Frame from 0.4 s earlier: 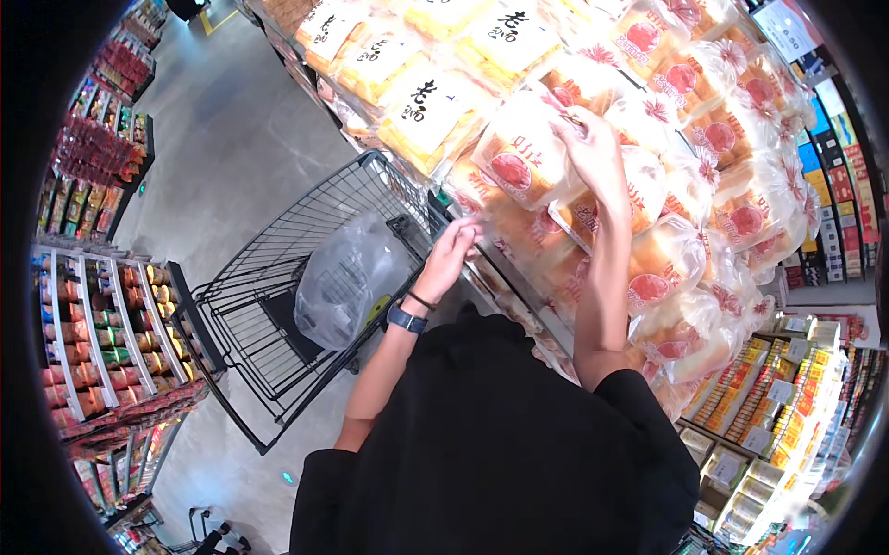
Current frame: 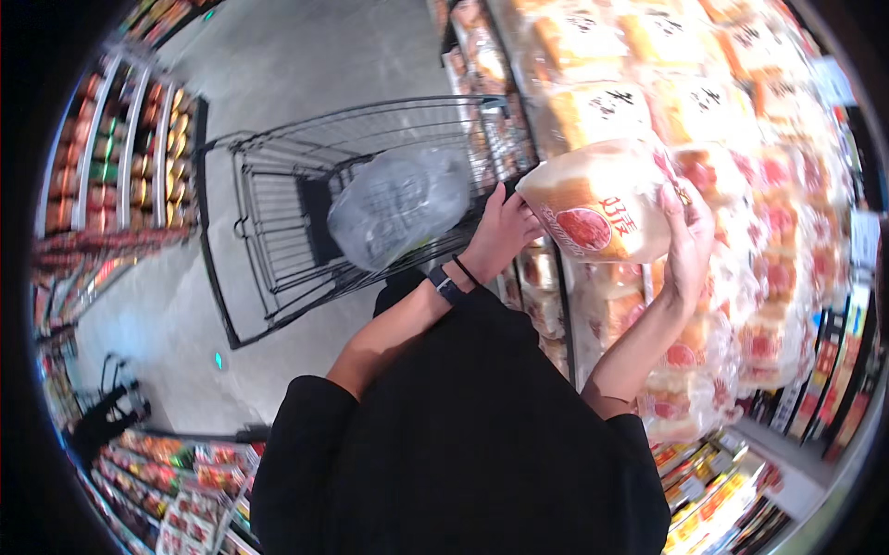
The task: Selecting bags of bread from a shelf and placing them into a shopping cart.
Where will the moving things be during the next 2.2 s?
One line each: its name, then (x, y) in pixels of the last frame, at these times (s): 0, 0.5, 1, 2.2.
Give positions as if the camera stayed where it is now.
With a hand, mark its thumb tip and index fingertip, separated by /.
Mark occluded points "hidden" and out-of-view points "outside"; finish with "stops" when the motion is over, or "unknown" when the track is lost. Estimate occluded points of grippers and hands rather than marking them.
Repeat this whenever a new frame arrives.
bread bag with red label: (600, 203) (369, 169) (376, 206) (363, 184)
translucent plastic shopping bag: (399, 205) (390, 224) (396, 197) (406, 198)
left hand: (498, 184)/(539, 187) (357, 234)/(352, 228) (332, 222)/(333, 221) (333, 221)/(322, 213)
right hand: (659, 186)/(655, 175) (397, 158)/(395, 151) (380, 213)/(374, 204) (389, 206)/(390, 189)

